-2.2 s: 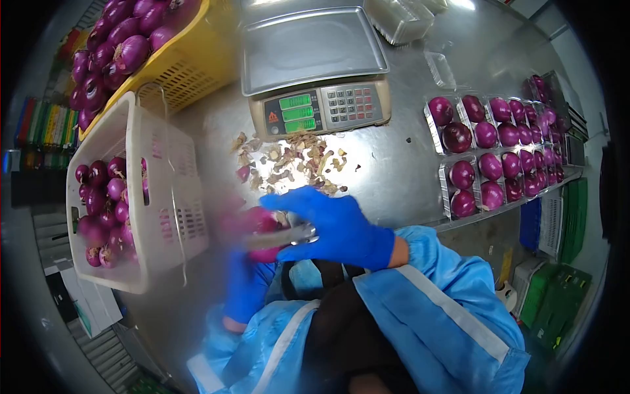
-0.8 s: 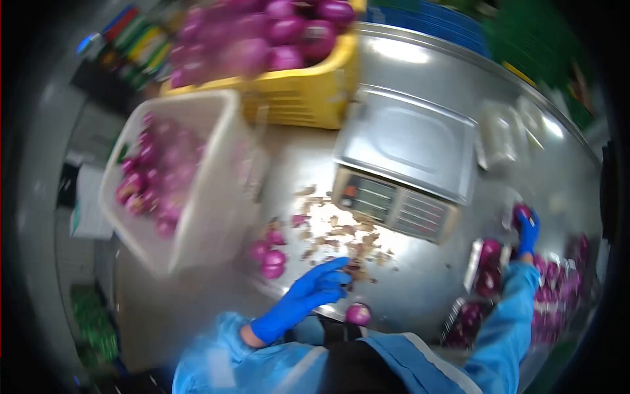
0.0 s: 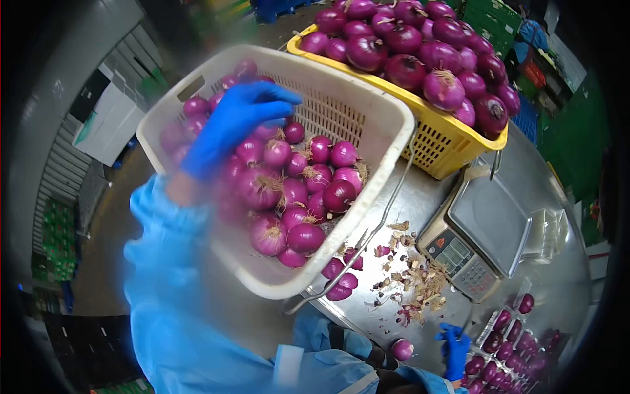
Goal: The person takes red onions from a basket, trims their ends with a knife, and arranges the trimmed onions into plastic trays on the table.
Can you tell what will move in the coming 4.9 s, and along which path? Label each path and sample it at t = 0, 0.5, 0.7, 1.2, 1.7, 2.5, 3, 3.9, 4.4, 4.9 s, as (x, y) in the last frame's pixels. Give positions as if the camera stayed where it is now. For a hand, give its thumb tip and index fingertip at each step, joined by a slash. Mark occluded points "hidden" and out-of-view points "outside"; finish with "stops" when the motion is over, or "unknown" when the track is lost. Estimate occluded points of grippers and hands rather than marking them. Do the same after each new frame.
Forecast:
curved knife: (467, 323) (440, 318) (440, 326) (435, 324) (427, 324) (420, 325) (422, 335) (395, 370) (430, 341) (406, 333)
red onion: (261, 187) (261, 187) (261, 187) (261, 187) (261, 187) (261, 187) (286, 202) (401, 373) (402, 334) (393, 334)
left hand: (285, 108)/(295, 100) (337, 151)/(347, 143) (341, 158)/(351, 151) (315, 194)/(332, 176) (245, 178)/(249, 167) (258, 247)/(280, 221) (285, 240)/(309, 171) (386, 388)/(408, 348) (397, 328)/(406, 322) (372, 312)/(397, 323)
right hand: (450, 329)/(445, 327) (422, 328)/(420, 324) (423, 337)/(422, 332) (419, 331)/(418, 326) (413, 334)/(412, 327) (413, 332)/(413, 324) (415, 342)/(414, 335) (408, 378)/(417, 365) (428, 355)/(430, 350) (408, 347)/(418, 342)

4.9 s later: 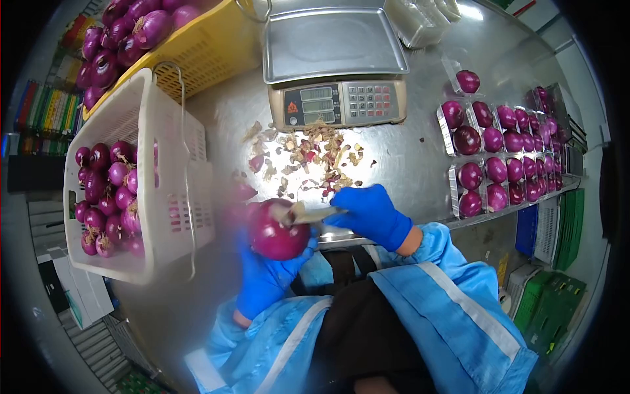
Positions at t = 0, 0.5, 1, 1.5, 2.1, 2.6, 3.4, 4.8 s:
curved knife: (310, 215) (336, 179) (419, 135) hidden hidden (481, 71) (504, 52) hidden
red onion: (468, 81) (468, 81) (468, 81) (468, 81) (490, 73) (507, 69) (541, 76) hidden
red onion: (279, 230) (311, 195) (411, 141) (497, 52) (487, 41) (496, 54) (537, 64) hidden
clear plastic tray: (460, 75) (460, 75) (460, 75) (460, 75) (470, 62) (493, 66) (537, 71) hidden
left hand: (238, 227)/(283, 216) (280, 180)/(289, 167) (370, 131)/(376, 123) (447, 103)/(441, 87) (439, 113)/(435, 100) (435, 124)/(426, 114) (426, 127)/(421, 122) (344, 214)/(340, 193)
right hand: (328, 227)/(339, 213) (310, 226)/(319, 158) (402, 159)/(400, 126) (482, 65)/(485, 55) (465, 72)/(469, 51) (490, 81)/(490, 69) (496, 48)/(499, 39) (469, 74)/(472, 69)

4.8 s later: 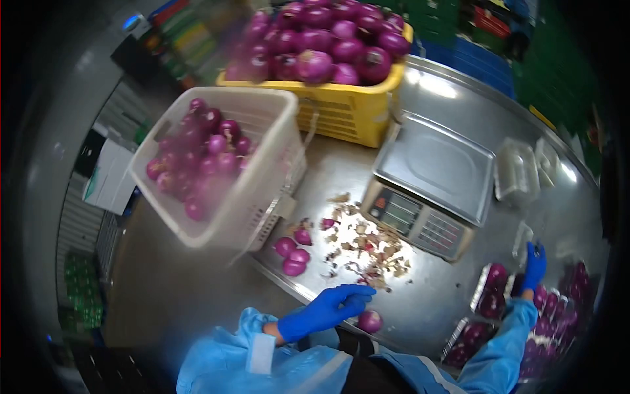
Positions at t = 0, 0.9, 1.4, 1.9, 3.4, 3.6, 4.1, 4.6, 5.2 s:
curved knife: hidden (390, 277) (348, 268) (303, 320) (371, 305) (387, 293) hidden hidden (417, 299)
red onion: hidden hidden (227, 177) (300, 311) (338, 290) (367, 287) (530, 252) (528, 256) (528, 257)
left hand: (360, 307)/(368, 292) (233, 165)/(234, 160) (221, 205)/(233, 136) (296, 329)/(328, 291) (339, 304)/(337, 263) (371, 308)/(373, 256) (369, 299)/(376, 264) (184, 168)/(186, 153) (222, 149)/(222, 132)
right hand: (531, 245)/(536, 241) (375, 283)/(379, 270) (343, 286)/(350, 268) (322, 334)/(338, 315) (352, 312)/(378, 270) (367, 299)/(383, 267) (527, 237)/(523, 238) (531, 253)/(533, 246) (403, 306)/(407, 297)

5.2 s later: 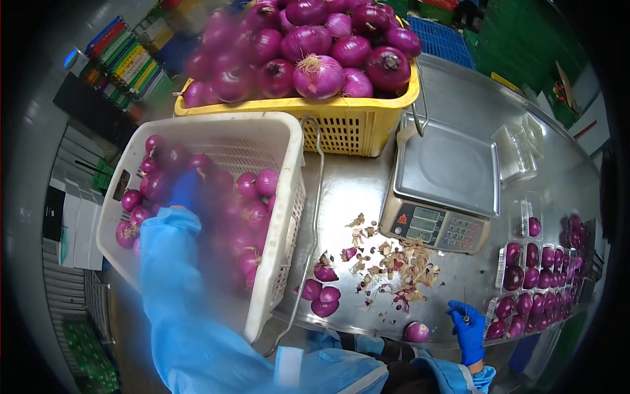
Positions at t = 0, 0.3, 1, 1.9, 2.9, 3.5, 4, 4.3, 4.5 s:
curved knife: (465, 303) (447, 302) (421, 317) (417, 312) (425, 338) (509, 247) (531, 206) (541, 206) (554, 208)
red onion: hidden hidden (338, 281) (383, 347) (390, 327) (512, 255) (536, 203) (547, 199) (558, 203)
clear plastic tray: (530, 219) (530, 219) (530, 219) (530, 219) (530, 219) (530, 219) (534, 209) (545, 207) (557, 211)
left hand: (198, 194)/(194, 173) (196, 189)/(191, 174) (364, 327)/(320, 221) (384, 363)/(386, 317) (372, 321)/(390, 310) (404, 307)/(399, 294) (429, 302)/(418, 285) (437, 293)/(429, 276) (450, 285)/(444, 269)
right hand: (454, 314)/(454, 305) (443, 316)/(442, 306) (421, 329)/(426, 311) (429, 326)/(423, 333) (425, 349)/(431, 321) (519, 259)/(517, 240) (528, 213)/(544, 199) (542, 211)/(553, 197) (554, 210)/(565, 200)

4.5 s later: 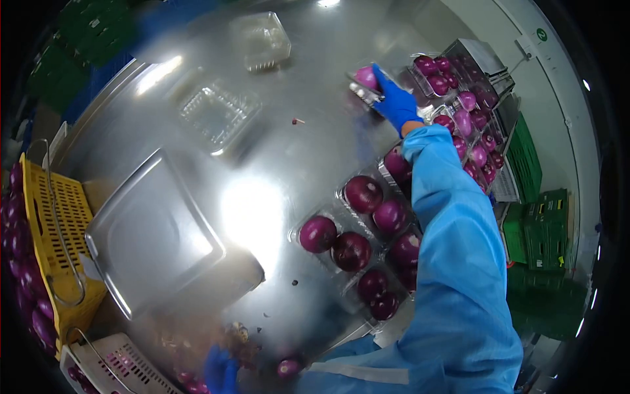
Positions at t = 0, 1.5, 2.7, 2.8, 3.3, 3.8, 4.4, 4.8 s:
curved knife: (364, 91) hidden hidden hidden (305, 169) (276, 318) outside outside
clear plastic tray: hidden hidden (315, 173) (309, 175) (283, 182) stops
left hand: (232, 369)/(218, 354) (264, 392)/(252, 378) outside outside outside unknown
right hand: (367, 92)/(378, 65) (204, 146)/(198, 129) (338, 192)/(345, 181) (359, 168)/(350, 162) (302, 201)/(315, 182) outside outside outside

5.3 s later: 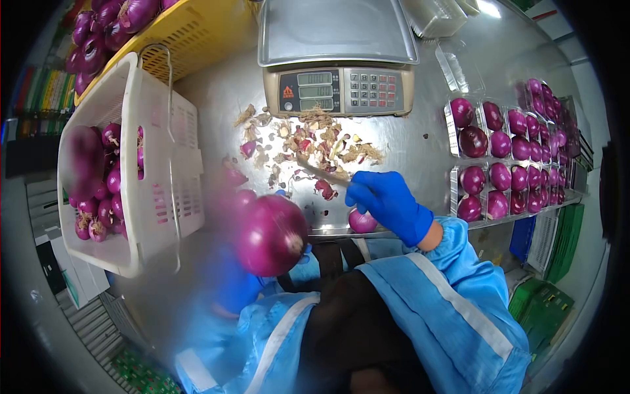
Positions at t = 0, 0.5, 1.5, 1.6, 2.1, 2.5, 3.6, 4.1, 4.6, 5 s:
curved knife: (325, 174) (285, 248) (321, 178) (347, 157) (495, 63) (464, 48) (422, 2) (437, 2) (486, 57) (484, 57)
red onion: (270, 235) (282, 235) (290, 201) (323, 182) (484, 60) (477, 55) (531, 77) (531, 77) hidden hidden
clear plastic tray: (456, 67) (456, 67) (456, 67) (456, 67) (456, 67) (463, 60) (528, 79) (528, 79) hidden hidden
clear plastic tray: hidden hidden hidden hidden hidden hidden (444, 2) outside (472, 63) (459, 61)
left hand: (227, 240)/(262, 205) (254, 229)/(284, 210) (320, 241)/(251, 174) (349, 219)/(282, 157) (320, 182)/(308, 160) (349, 163)/(336, 145) (379, 171)/(369, 154) (362, 203)/(354, 182) (342, 215)/(335, 189) (95, 265)/(91, 241)
right hand: (346, 193)/(345, 196) (313, 248)/(326, 222) (312, 216)/(315, 146) (333, 207)/(330, 142) (475, 66)/(485, 59) (461, 72)/(473, 43) (440, 13)/(441, 7) (436, 6)/(438, 2) (479, 71)/(479, 70) (471, 76)/(467, 68)

